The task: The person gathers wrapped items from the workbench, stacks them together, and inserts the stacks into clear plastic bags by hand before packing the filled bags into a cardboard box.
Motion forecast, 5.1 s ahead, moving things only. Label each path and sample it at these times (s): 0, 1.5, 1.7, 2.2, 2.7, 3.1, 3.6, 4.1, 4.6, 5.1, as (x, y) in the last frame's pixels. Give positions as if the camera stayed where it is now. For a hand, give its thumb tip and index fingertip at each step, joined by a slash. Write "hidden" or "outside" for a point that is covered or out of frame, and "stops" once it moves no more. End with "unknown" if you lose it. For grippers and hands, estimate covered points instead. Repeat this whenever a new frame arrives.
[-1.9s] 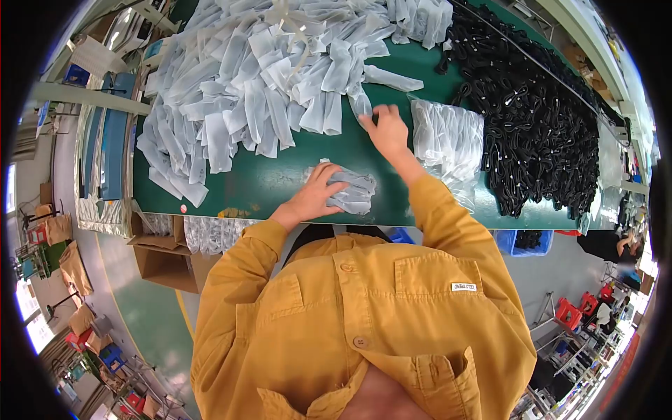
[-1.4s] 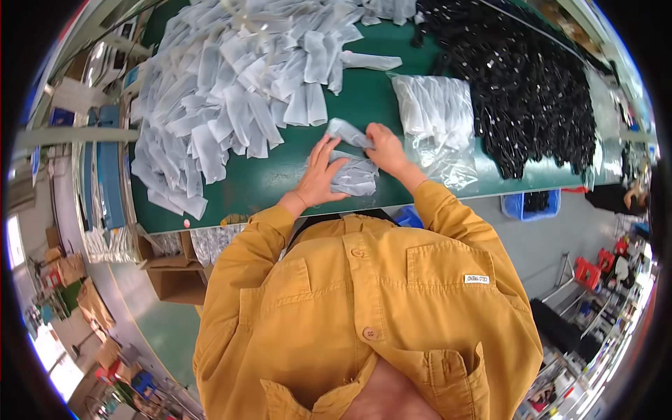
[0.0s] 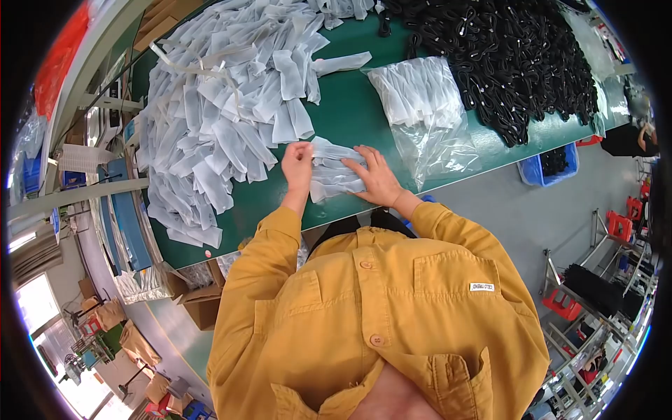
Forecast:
clear plastic bag of wrapped items: (422, 113) (422, 113) (422, 113) (425, 109) (423, 107) (423, 110) (412, 105) stops
stack of white wrapped items: (336, 170) (341, 179) (389, 210) (430, 175) (434, 145) (440, 140) (438, 125) (441, 122) (445, 126) (445, 126)
left hand: (309, 146)/(304, 144) (337, 156)/(346, 155) (372, 169)/(372, 161) (422, 162)/(420, 161) (438, 169)/(435, 169) (432, 178)/(430, 175) (434, 180)/(431, 177) (433, 175)/(429, 174) (440, 180)/(436, 176) (346, 133)/(336, 126)
right hand: (354, 189)/(345, 160) (353, 201)/(352, 170) (407, 240)/(409, 205) (445, 198)/(447, 177) (426, 155)/(451, 141) (447, 157)/(468, 142) (437, 138)/(459, 117) (426, 126)/(432, 99) (412, 123)/(413, 118) (443, 156)/(443, 153)

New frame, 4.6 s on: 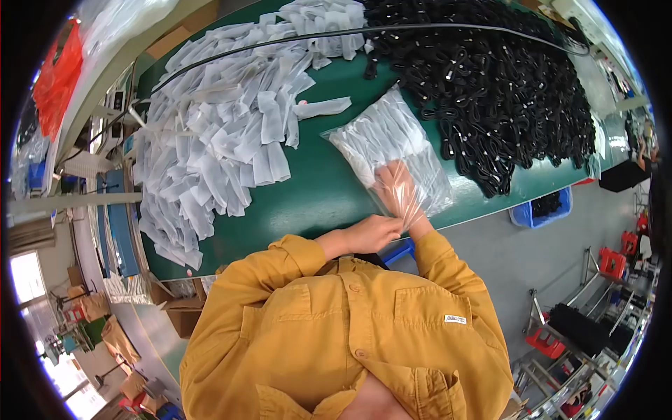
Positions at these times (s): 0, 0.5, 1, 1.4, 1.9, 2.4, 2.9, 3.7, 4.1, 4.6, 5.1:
stack of white wrapped items: hidden (271, 159) (271, 173) (261, 206) (287, 227) (291, 213) (288, 223) (287, 215) (289, 219) (292, 216) (313, 229)
left hand: (399, 237)/(396, 233) (313, 184)/(304, 177) (274, 199)/(272, 197) (263, 222)/(255, 218) (291, 233)/(289, 225) (290, 220)/(286, 212) (293, 226)/(288, 213) (296, 232)/(288, 210) (297, 234)/(290, 211) (299, 232)/(287, 206) (310, 227)/(307, 203)
right hand: (381, 176)/(382, 171) (408, 211)/(409, 208) (315, 152)/(317, 150) (249, 147)/(247, 143) (270, 176)/(272, 165) (306, 201)/(302, 187) (303, 181)/(304, 174) (289, 205)/(284, 189) (273, 190)/(275, 177) (303, 214)/(286, 195) (324, 246)/(319, 211)

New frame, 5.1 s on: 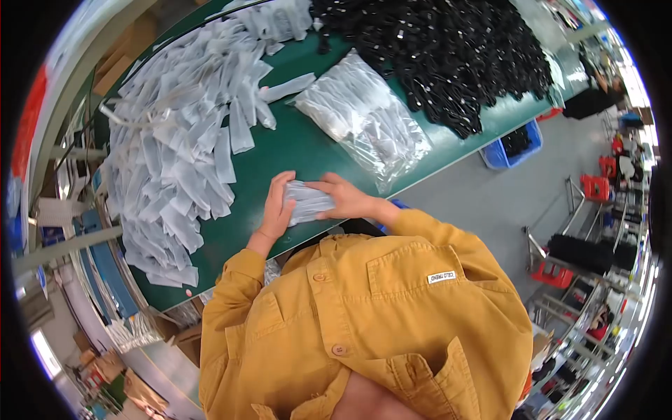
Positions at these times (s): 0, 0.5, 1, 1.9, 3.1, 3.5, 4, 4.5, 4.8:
stack of white wrapped items: (307, 202) (433, 203) (383, 163) hidden hidden hidden hidden hidden hidden
stack of white wrapped items: hidden hidden hidden (230, 132) (240, 189) (231, 217) (241, 217) (258, 235) (261, 220)
white wrapped item: (288, 88) (288, 88) (288, 88) (288, 88) (277, 131) (275, 137) stops
left hand: (302, 202)/(294, 178) (390, 183)/(388, 175) (388, 182)/(385, 181) (327, 152)/(320, 142) (251, 206)/(238, 199) (238, 227)/(235, 217) (259, 220)/(241, 219) (255, 236)/(254, 232) (261, 229)/(260, 219)
right hand: (321, 218)/(307, 185) (441, 230)/(431, 207) (382, 173)/(383, 160) (409, 163)/(419, 164) (268, 154)/(261, 139) (252, 160)/(253, 152) (225, 155)/(224, 151) (259, 199)/(252, 188) (263, 186)/(263, 171)

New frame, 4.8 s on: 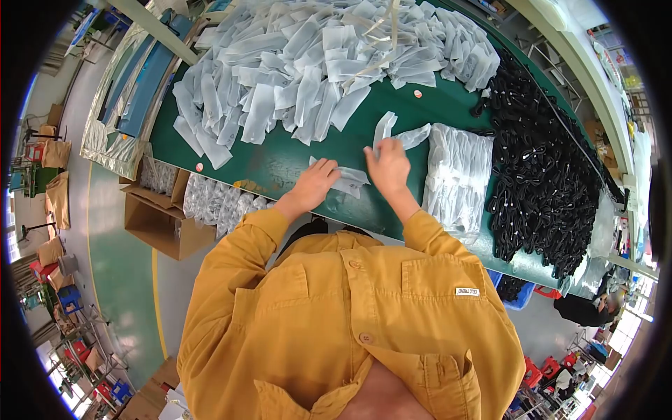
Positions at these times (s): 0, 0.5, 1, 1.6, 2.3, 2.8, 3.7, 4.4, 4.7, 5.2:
stack of white wrapped items: (341, 178) (359, 179) (362, 187) (362, 188) (367, 184) (474, 270) (466, 213) hidden hidden hidden
stack of white wrapped items: hidden hidden hidden hidden hidden hidden hidden (368, 117) (358, 144) (355, 157)
white wrapped item: (412, 138) (412, 138) (368, 161) hidden hidden hidden hidden hidden hidden hidden
left hand: (327, 183)/(334, 176) (341, 180)/(357, 173) (347, 193)/(365, 174) (351, 198)/(363, 172) (355, 197)/(365, 170) (434, 249)/(455, 229) (452, 250)/(457, 246) (370, 136)/(385, 130) (352, 148)/(356, 135) (353, 152)/(351, 140)
right hand: (364, 156)/(377, 148) (378, 159)/(389, 157) (375, 169)/(377, 158) (388, 124)/(390, 121) (361, 205)/(369, 171) (448, 289)/(473, 274) (462, 204)/(493, 208) (466, 169)/(473, 158) (377, 155)/(374, 138) (369, 170)/(363, 164)

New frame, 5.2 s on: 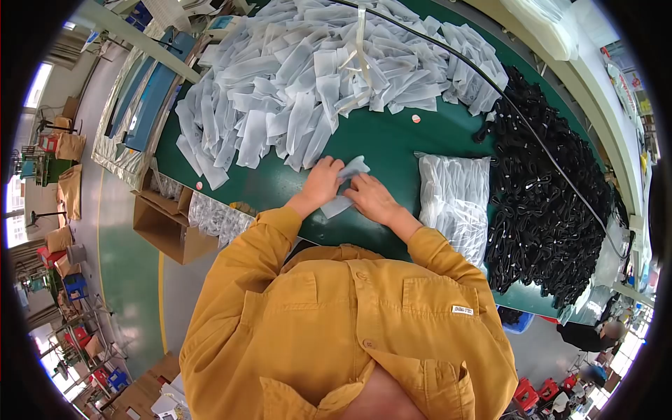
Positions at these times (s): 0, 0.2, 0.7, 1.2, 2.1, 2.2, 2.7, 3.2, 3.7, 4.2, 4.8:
stack of white wrapped items: (343, 187) (350, 189) (333, 203) (333, 205) (331, 209) (331, 207) (338, 211) (348, 206) stops
left hand: (343, 181)/(342, 169) (347, 197)/(349, 177) (327, 212)/(331, 197) (323, 217)/(329, 199) (317, 219)/(332, 200) (317, 221)/(332, 202) (324, 223)/(337, 194) (334, 222)/(346, 193) (319, 203)/(309, 182) (335, 187)/(316, 166) (334, 179)/(333, 179)
right hand: (356, 201)/(350, 195) (355, 196)/(353, 189) (335, 162)/(329, 148) (319, 147)/(308, 142) (334, 190)/(335, 180) (335, 142)/(342, 133) (370, 174)/(370, 162) (357, 225)/(362, 191) (348, 229)/(358, 190) stops

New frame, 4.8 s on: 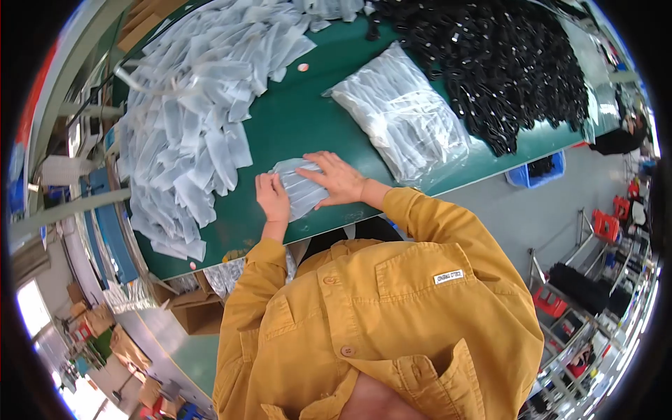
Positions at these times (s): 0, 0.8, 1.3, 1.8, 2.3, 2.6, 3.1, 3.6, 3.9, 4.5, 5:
stack of white wrapped items: (299, 187) (298, 193) (404, 214) (440, 181) (418, 148) (414, 145) (403, 142) hidden hidden hidden hidden
left hand: (274, 176)/(273, 176) (280, 181)/(282, 165) (366, 181)/(364, 169) (424, 173)/(423, 173) (433, 182)/(436, 181) (433, 188)/(436, 186) (429, 192)/(429, 191) (417, 137)/(417, 114) (414, 135)/(417, 116) (412, 188)/(413, 186) (412, 191)/(410, 188)
right hand: (320, 207)/(300, 170) (313, 212)/(303, 182) (420, 241)/(417, 201) (450, 207)/(448, 176) (416, 170)/(428, 148) (411, 168)/(422, 142) (389, 156)/(407, 126) (415, 160)/(425, 140) (423, 170)/(428, 158) (408, 161)/(415, 160) (436, 143)/(439, 146)

